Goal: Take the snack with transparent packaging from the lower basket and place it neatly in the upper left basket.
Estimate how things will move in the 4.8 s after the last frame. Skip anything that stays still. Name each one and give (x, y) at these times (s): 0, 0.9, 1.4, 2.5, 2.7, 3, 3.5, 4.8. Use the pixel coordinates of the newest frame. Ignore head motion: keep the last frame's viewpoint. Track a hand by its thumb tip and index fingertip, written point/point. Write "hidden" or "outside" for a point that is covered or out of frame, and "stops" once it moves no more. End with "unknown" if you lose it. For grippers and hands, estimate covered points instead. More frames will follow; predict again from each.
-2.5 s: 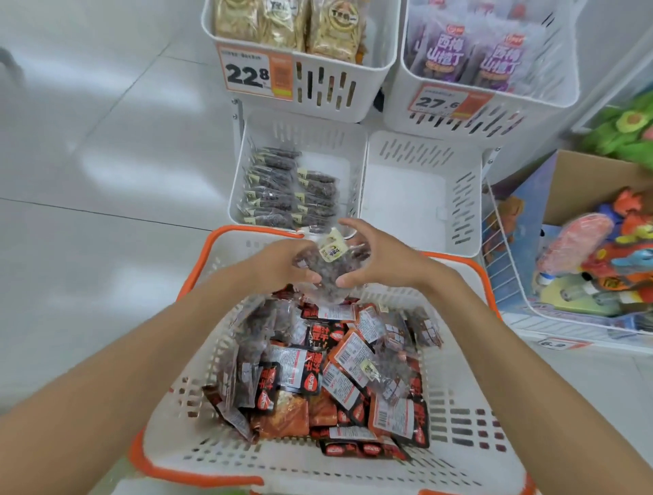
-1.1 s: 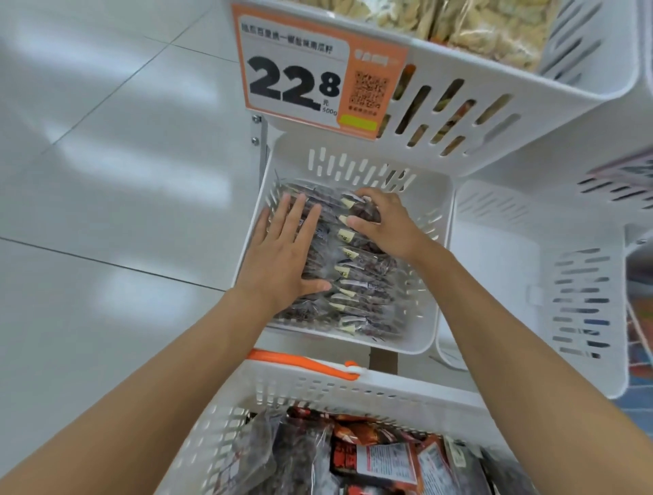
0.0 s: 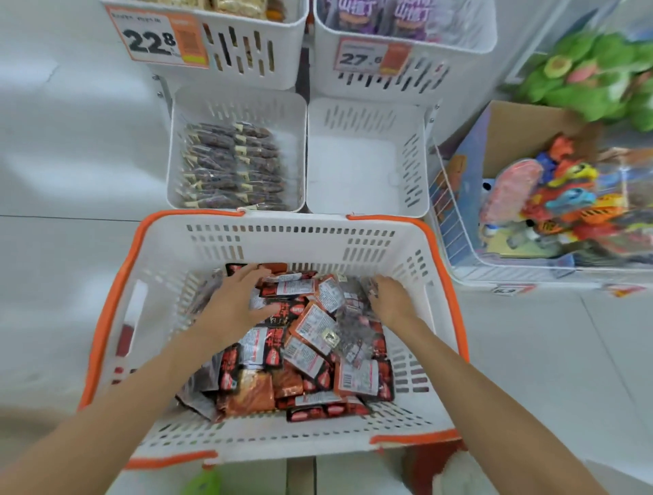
clear snack packet: hidden (267, 303) (256, 293) (212, 142) (211, 140) (206, 144) (200, 138) (200, 138)
clear snack packet: (355, 294) (334, 297) (311, 294) (212, 136) (213, 131) (207, 136) (198, 131) (198, 131)
bunch of clear snack packets: (350, 341) (350, 341) (350, 341) (350, 341) (350, 341) (350, 341) (350, 341) (251, 297)
left hand: (279, 306)/(269, 268) (259, 313)/(261, 292) (251, 290)/(252, 286) (200, 141)/(170, 112) (204, 146)/(175, 118) (204, 149)/(159, 125) (222, 202)/(210, 178) (242, 301)/(236, 281)
right hand: (376, 294)/(372, 283) (331, 307)/(336, 291) (317, 299)/(321, 283) (223, 143)/(232, 129) (212, 143)/(234, 127) (215, 145)/(238, 120) (265, 189)/(257, 172) (233, 280)/(260, 272)

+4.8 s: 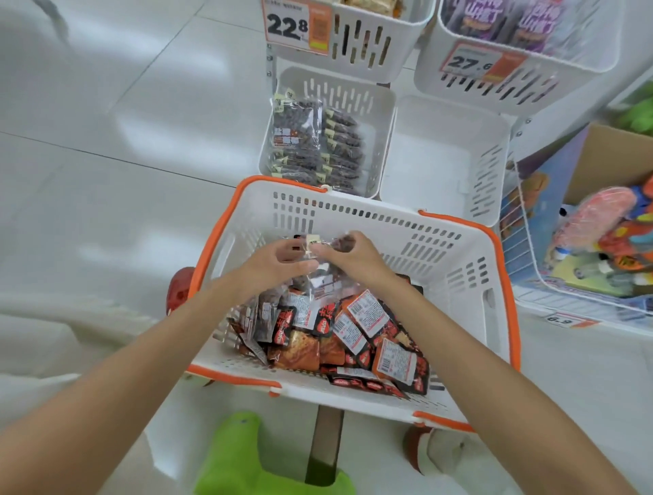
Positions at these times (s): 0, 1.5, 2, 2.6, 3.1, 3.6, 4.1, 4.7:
bunch of clear snack packets: (321, 265) (282, 194) (311, 125) (295, 148) stops
clear snack packet: hidden hidden hidden (299, 267) (299, 267) (295, 267) (227, 205) (235, 197)
clear snack packet: hidden hidden hidden hidden hidden hidden (273, 266) (309, 220)
left hand: (320, 265)/(311, 249) (281, 196)/(277, 190) (293, 134)/(284, 104) (290, 157)/(277, 142) (255, 207)/(235, 175) (234, 219)/(216, 190) (218, 202)/(215, 193) (230, 192)/(221, 185)
right hand: (313, 246)/(332, 245) (319, 211)/(321, 196) (306, 133)/(329, 124) (293, 156)/(322, 144) (287, 235)/(291, 234) (304, 246)/(296, 255) (300, 230)/(303, 217) (341, 211)/(336, 206)

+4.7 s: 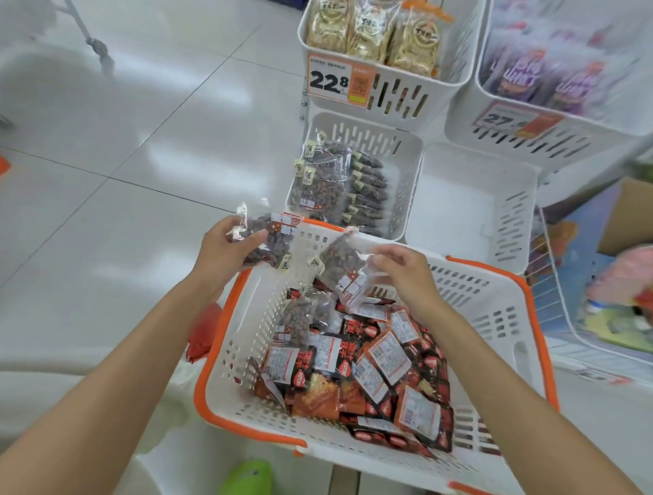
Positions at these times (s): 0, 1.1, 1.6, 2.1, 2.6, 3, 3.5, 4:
clear snack packet: (267, 237) (347, 269) (397, 203) (364, 196) (364, 187) (369, 184) (372, 173) (372, 173)
clear snack packet: (344, 268) (359, 279) (404, 192) (371, 172) (372, 164) stops
bunch of clear snack packets: (306, 314) (306, 314) (306, 314) (306, 314) (306, 314) (306, 314) (306, 314) (313, 270)
left hand: (265, 234)/(257, 228) (346, 299)/(351, 253) (353, 202)/(338, 147) (341, 214)/(338, 148) (342, 214)/(339, 148) (346, 209)/(335, 151) (294, 271)/(278, 222) (308, 274)/(288, 241)
right hand: (374, 258)/(368, 253) (346, 295)/(354, 236) (393, 188)/(411, 189) (363, 180)/(394, 159) (357, 177)/(397, 155) (365, 184)/(407, 165) (307, 307)/(326, 288) (340, 267)/(348, 262)

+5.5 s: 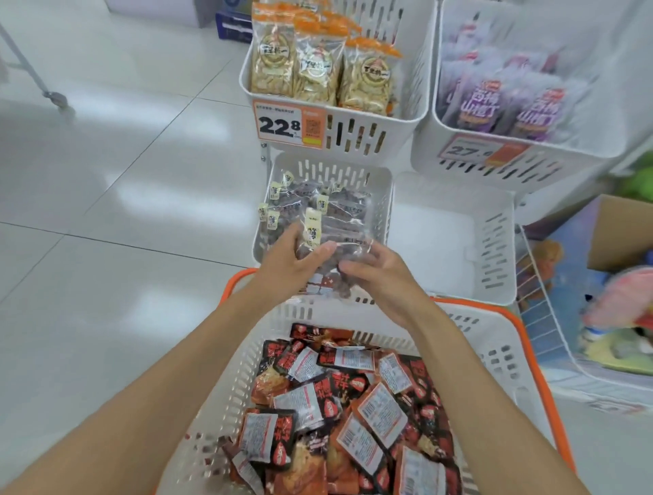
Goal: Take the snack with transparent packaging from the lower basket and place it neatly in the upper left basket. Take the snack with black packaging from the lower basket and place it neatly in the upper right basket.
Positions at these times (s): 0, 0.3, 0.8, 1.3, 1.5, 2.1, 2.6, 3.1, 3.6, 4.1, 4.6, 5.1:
bunch of clear snack packets: (335, 248) (345, 244) (339, 240) (340, 244) (341, 248) (347, 241) stops
bunch of black and orange snack packets: (306, 404) (306, 404) (306, 404) (306, 404) (306, 404) (306, 404) (306, 404) (308, 378) (311, 353) (296, 361) (295, 346) (374, 328)
left hand: (335, 244)/(321, 245) (324, 261)/(315, 192) (333, 254)/(317, 198) (337, 257)/(319, 201) (336, 258)/(323, 202) (332, 259)/(320, 195) (343, 321)/(335, 265) (327, 387)/(323, 338) (309, 385)/(308, 366) (314, 364)/(314, 367) (301, 366)/(294, 351) (384, 318)/(368, 322)
right hand: (334, 269)/(348, 243) (345, 255)/(364, 225) (329, 242)/(360, 201) (335, 226)/(365, 195) (335, 224)/(368, 187) (336, 249)/(373, 199) (367, 327)/(383, 274) (380, 427)/(383, 394) (354, 452)/(365, 392) (366, 355)/(388, 315) (331, 441)/(343, 398) (397, 333)/(401, 321)

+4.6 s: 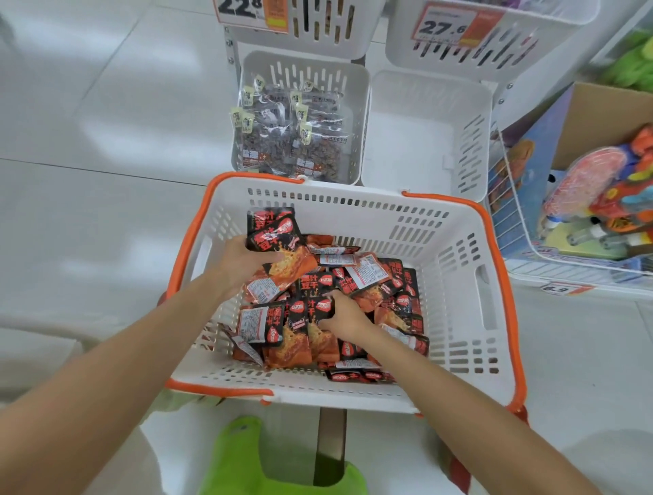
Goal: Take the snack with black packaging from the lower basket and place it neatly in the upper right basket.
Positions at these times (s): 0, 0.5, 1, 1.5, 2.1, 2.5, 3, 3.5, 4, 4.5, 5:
bunch of black and orange snack packets: (279, 248) (349, 221) (377, 171) (410, 141) (379, 190) (375, 187) (381, 183) stops
bunch of black and orange snack packets: hidden hidden (332, 256) (332, 256) (332, 256) (332, 256) (332, 256) (311, 247) (321, 230) (342, 223) (297, 193)
left hand: (284, 260)/(278, 249) (354, 200)/(343, 215) (379, 192)/(385, 154) (365, 176)/(366, 165) (360, 185)/(367, 161) (360, 186)/(364, 167) (341, 212)/(343, 201) (279, 255)/(278, 244) (321, 239)/(321, 237) (312, 244)/(325, 214) (276, 211)/(267, 200)
right hand: (316, 324)/(326, 293) (368, 217)/(372, 208) (388, 168)/(395, 133) (416, 143)/(420, 129) (378, 190)/(372, 183) (374, 190)/(384, 174) (362, 245)/(358, 233) (347, 246)/(345, 244) (332, 239)/(328, 234) (328, 240)/(341, 222) (379, 203)/(377, 201)

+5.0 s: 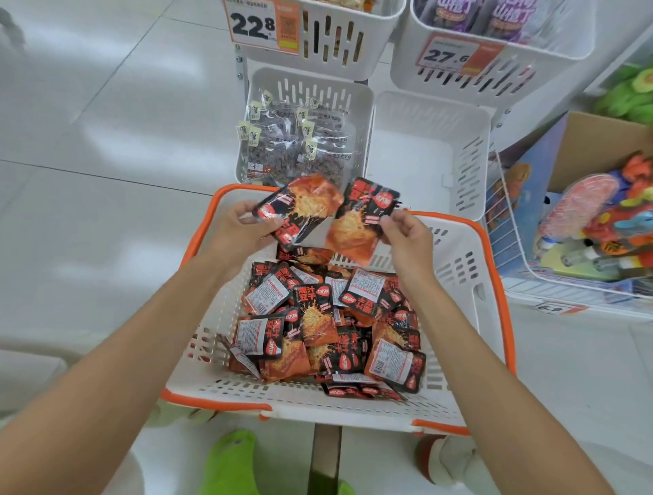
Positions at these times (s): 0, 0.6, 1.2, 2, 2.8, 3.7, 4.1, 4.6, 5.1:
bunch of black and orange snack packets: (301, 207) (287, 268) (289, 261) (363, 224) (382, 194) (378, 189) (381, 191) (386, 186) (386, 186)
black and orange snack packet: hidden hidden hidden (366, 289) (366, 289) (366, 289) (366, 289) (366, 289) (315, 259)
left hand: (281, 224)/(272, 213) (290, 260)/(287, 251) (291, 246)/(288, 245) (363, 251)/(363, 203) (370, 195)/(368, 162) (369, 193)/(366, 166) (368, 193)/(365, 168) (335, 223)/(341, 206) (321, 268)/(322, 260)
right hand: (382, 220)/(380, 218) (314, 264)/(318, 257) (346, 251)/(342, 250) (372, 223)/(395, 171) (383, 196)/(381, 184) (367, 200)/(366, 191) (373, 203)/(374, 188) (357, 301)/(356, 264) (341, 257)/(338, 239)

